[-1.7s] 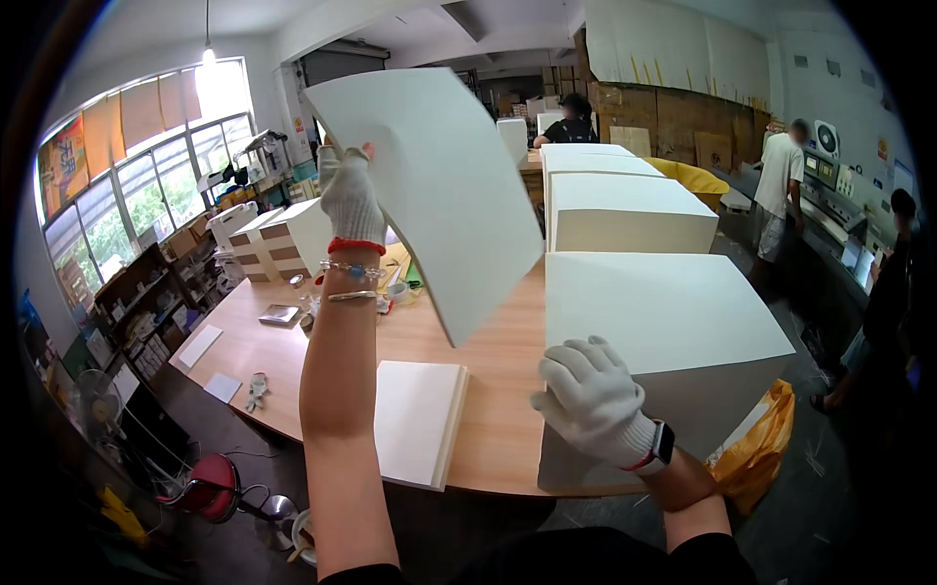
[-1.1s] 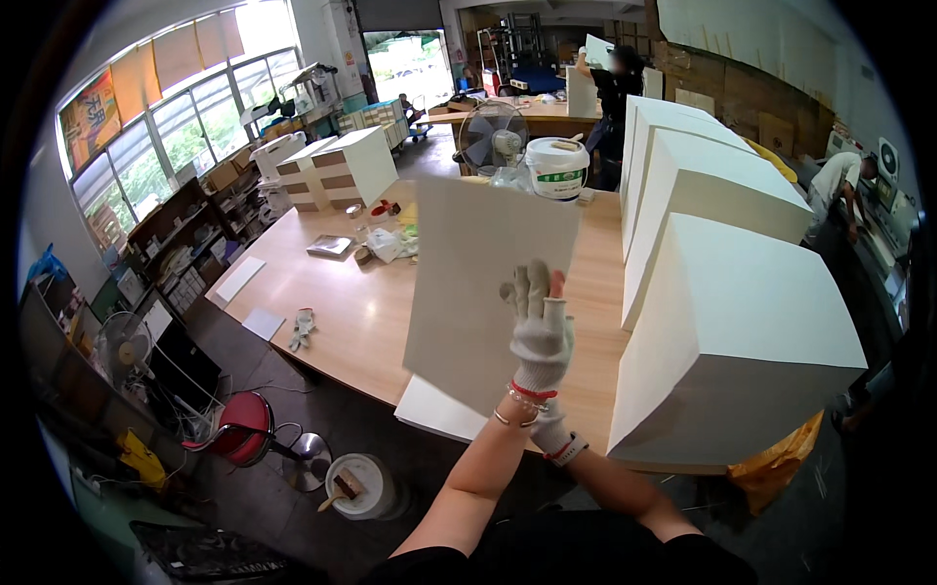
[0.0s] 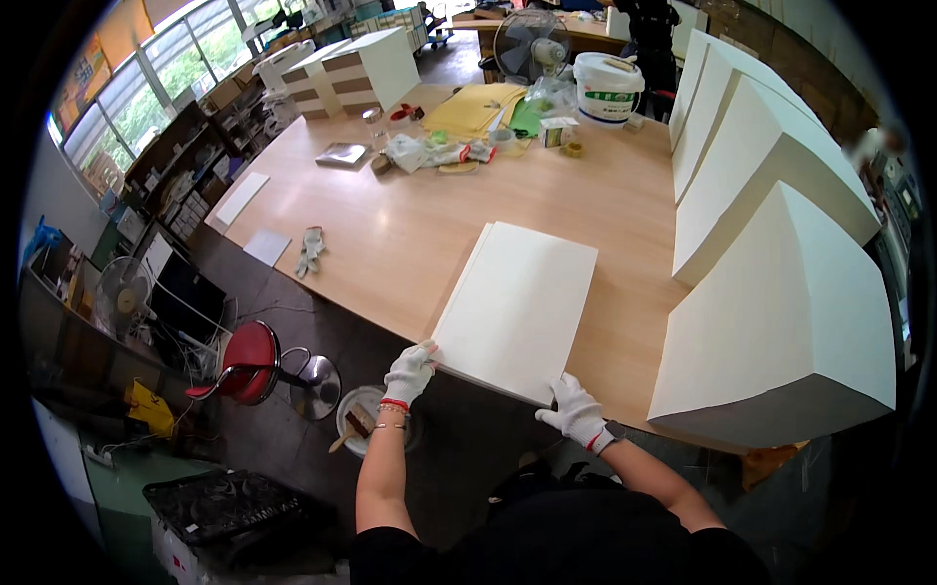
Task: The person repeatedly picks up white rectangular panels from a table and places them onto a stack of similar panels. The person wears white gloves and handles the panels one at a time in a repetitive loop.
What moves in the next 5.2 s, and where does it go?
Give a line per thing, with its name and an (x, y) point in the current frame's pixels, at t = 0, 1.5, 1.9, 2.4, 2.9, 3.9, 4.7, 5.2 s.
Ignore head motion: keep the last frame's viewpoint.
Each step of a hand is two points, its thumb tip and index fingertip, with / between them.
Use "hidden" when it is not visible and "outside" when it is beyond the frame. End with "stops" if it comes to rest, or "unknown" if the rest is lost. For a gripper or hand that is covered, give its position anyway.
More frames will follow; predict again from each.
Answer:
white paper sheaf: (517, 310) (549, 372) stops
white paper sheaf: (834, 300) (834, 300) (834, 277) (835, 266) stops
left hand: (433, 360)/(433, 345) (834, 348)/(866, 331) (864, 371)/(865, 360) (862, 365)/(868, 358) (862, 377)/(875, 353) (862, 379)/(882, 361) (858, 375)/(875, 363) (862, 372)/(884, 358)
right hand: (537, 415)/(552, 384) (890, 389)/(895, 376) (905, 363)/(896, 379) (893, 357)/(905, 347) (900, 354)/(905, 347) (901, 353)/(900, 353) stops

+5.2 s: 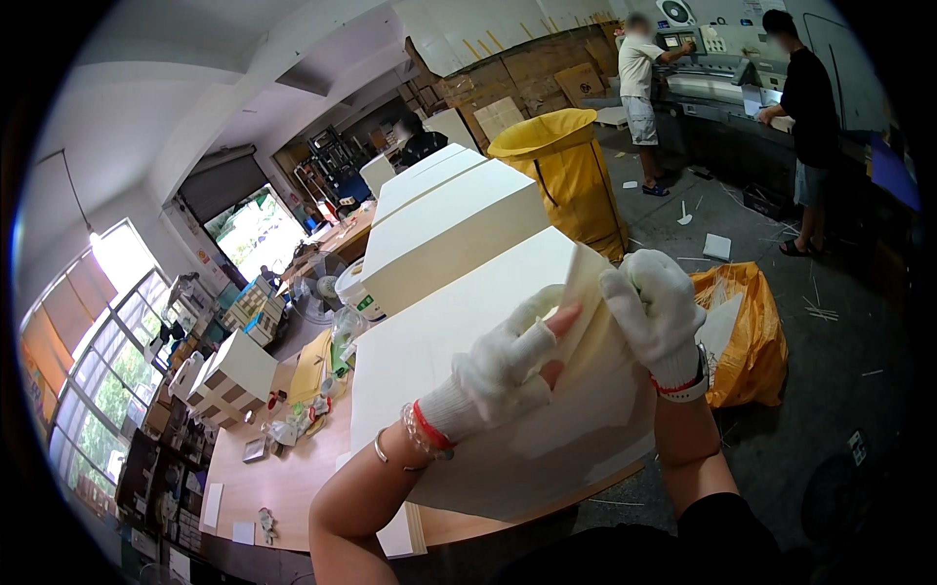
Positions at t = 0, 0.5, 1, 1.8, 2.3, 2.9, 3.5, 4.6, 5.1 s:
white paper sheaf: (463, 322) (466, 321) (467, 321) (468, 320) (469, 321) (459, 340) (261, 315) (391, 496) (382, 500)
left hand: (560, 373)/(579, 325) (564, 372)/(576, 334) (566, 381)/(582, 331) (552, 374)/(576, 343) (564, 382)/(568, 346) (571, 360)/(569, 324) (183, 324)/(173, 307) (367, 542)/(359, 532) (363, 552)/(363, 548)
right hand: (612, 276)/(615, 276) (610, 279)/(618, 279) (614, 275)/(619, 279) (611, 279)/(616, 280) (619, 279)/(619, 272) (587, 359)/(585, 347) (390, 490)/(376, 469) (432, 517)/(434, 500) (443, 550)/(432, 528)

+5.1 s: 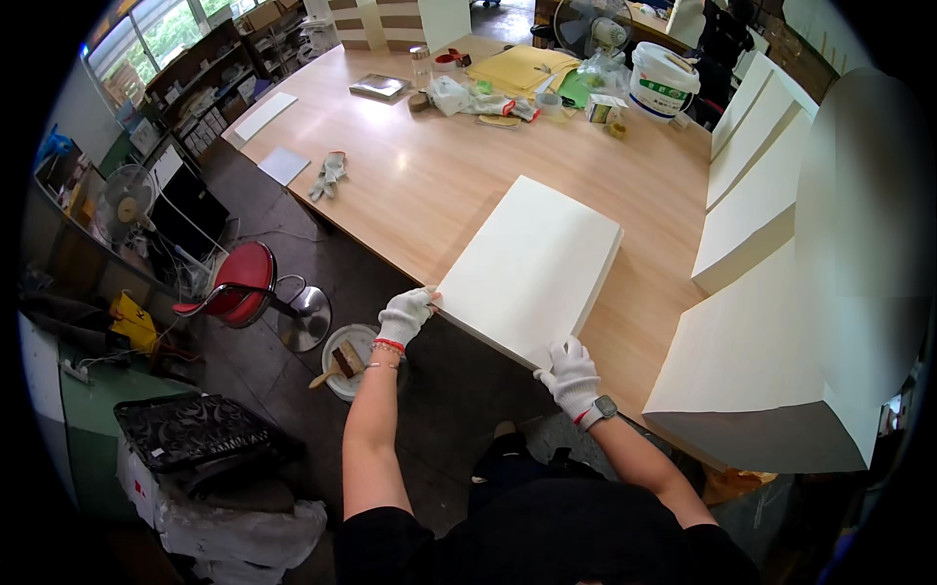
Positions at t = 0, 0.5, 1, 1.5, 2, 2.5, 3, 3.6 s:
white paper sheaf: (527, 268) (526, 269) (790, 478) stops
white paper sheaf: (843, 339) (843, 339) (843, 339) (827, 316) (836, 310) (837, 305) stops
left hand: (437, 298)/(438, 291) (435, 302)/(432, 298) (454, 282)/(452, 255) (848, 423)/(872, 417) (851, 417)/(855, 413) (840, 429)/(858, 413) stops
right hand: (537, 375)/(552, 347) (536, 376)/(551, 350) (631, 436)/(621, 429) (861, 443)/(855, 447) (880, 419)/(888, 415) stops

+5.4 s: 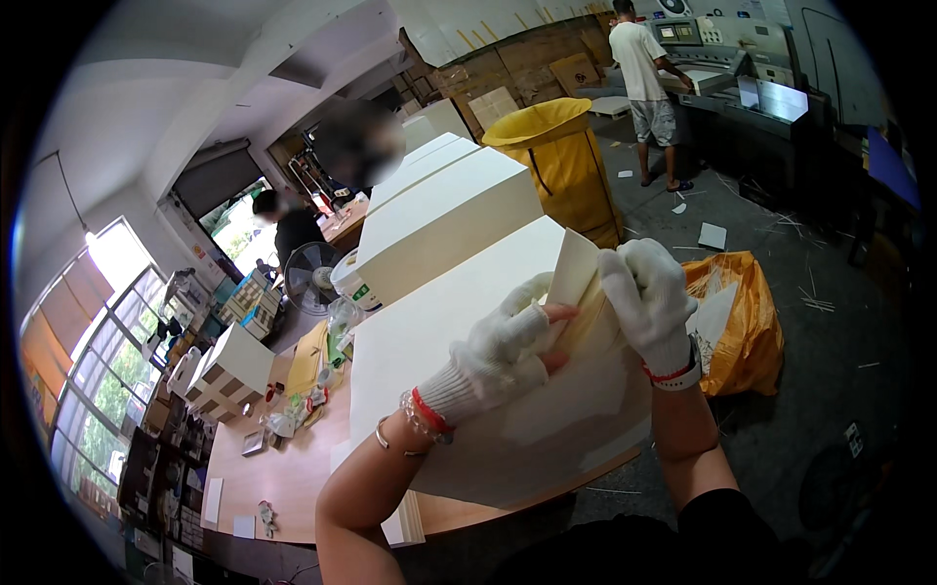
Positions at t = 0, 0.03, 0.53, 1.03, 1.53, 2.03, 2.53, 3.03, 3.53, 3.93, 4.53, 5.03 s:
white paper sheaf: (463, 310) (463, 310) (464, 311) (464, 311) (465, 310) (452, 317) (370, 260) (215, 348) (246, 424) (337, 486) (354, 495) (349, 500)
left hand: (552, 359)/(568, 322) (549, 358)/(567, 324) (562, 365)/(573, 318) (558, 359)/(569, 323) (561, 371)/(563, 334) (560, 351)/(559, 302) (334, 253)/(309, 198) (173, 319)/(162, 313) (303, 431)/(270, 417) (367, 497)/(351, 485) (368, 549)/(364, 542) (364, 550)/(360, 548)
right hand: (607, 260)/(608, 266) (606, 260)/(607, 265) (604, 264)/(607, 265) (605, 258)/(618, 277) (608, 264)/(608, 263) (574, 355)/(568, 339) (526, 375)/(524, 353) (388, 476)/(374, 455) (376, 494)/(372, 459) (422, 505)/(422, 488) (442, 542)/(435, 522) (440, 541)/(434, 525)

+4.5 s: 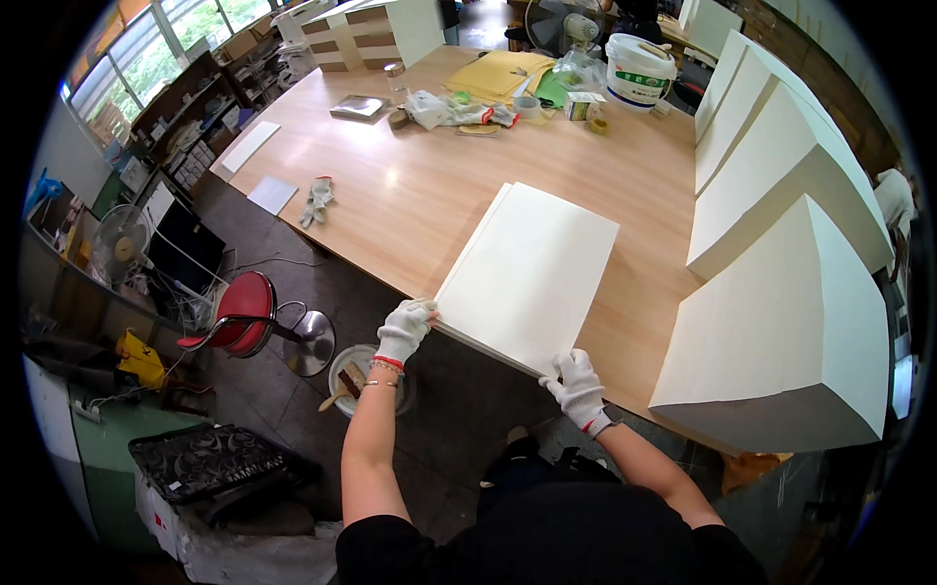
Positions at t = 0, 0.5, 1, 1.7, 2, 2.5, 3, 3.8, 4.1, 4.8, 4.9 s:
white paper sheaf: (530, 275) (524, 277) (767, 443) stops
left hand: (430, 321)/(434, 311) (429, 321)/(427, 317) (431, 272)/(422, 249) (858, 397)/(860, 387) (860, 387)/(864, 385) (850, 410)/(864, 385) (848, 409)/(867, 395) (850, 409)/(868, 394) (853, 396)/(872, 388) stops
right hand: (542, 383)/(556, 359) (540, 381)/(553, 361) (756, 439)/(752, 430) (890, 399)/(883, 408) (889, 388)/(894, 383) (885, 391)/(895, 386) (885, 390)/(896, 384) (886, 390)/(896, 386) (888, 390)/(896, 385) (891, 389)/(891, 389) (891, 388)/(889, 389)

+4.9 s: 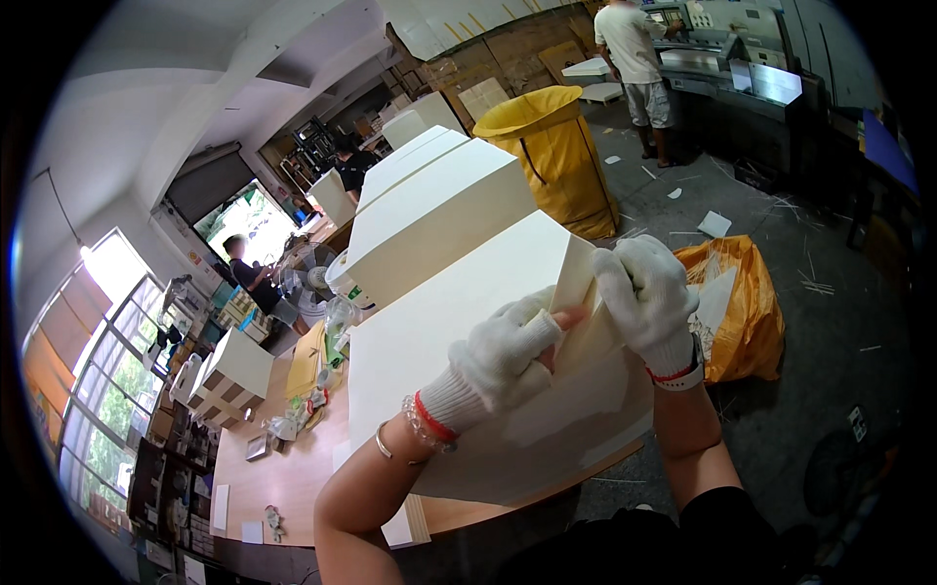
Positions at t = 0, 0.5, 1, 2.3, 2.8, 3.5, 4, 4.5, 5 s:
white paper sheaf: (461, 306) (462, 306) (463, 306) (462, 306) (465, 308) (438, 320) (249, 335) (208, 375) (359, 462)
left hand: (549, 358)/(569, 325) (563, 361)/(575, 318) (553, 356)/(567, 325) (559, 367)/(570, 333) (559, 367)/(568, 325) (478, 277)/(470, 226) (188, 351)/(165, 335) (235, 434)/(202, 421) (379, 482)/(364, 467)
right hand: (597, 267)/(603, 268) (596, 277)/(599, 259) (598, 278)/(600, 259) (600, 268)/(602, 264) (608, 271)/(606, 256) (590, 329)/(585, 315) (392, 480)/(380, 463) (350, 496)/(335, 452) (414, 494)/(410, 478)

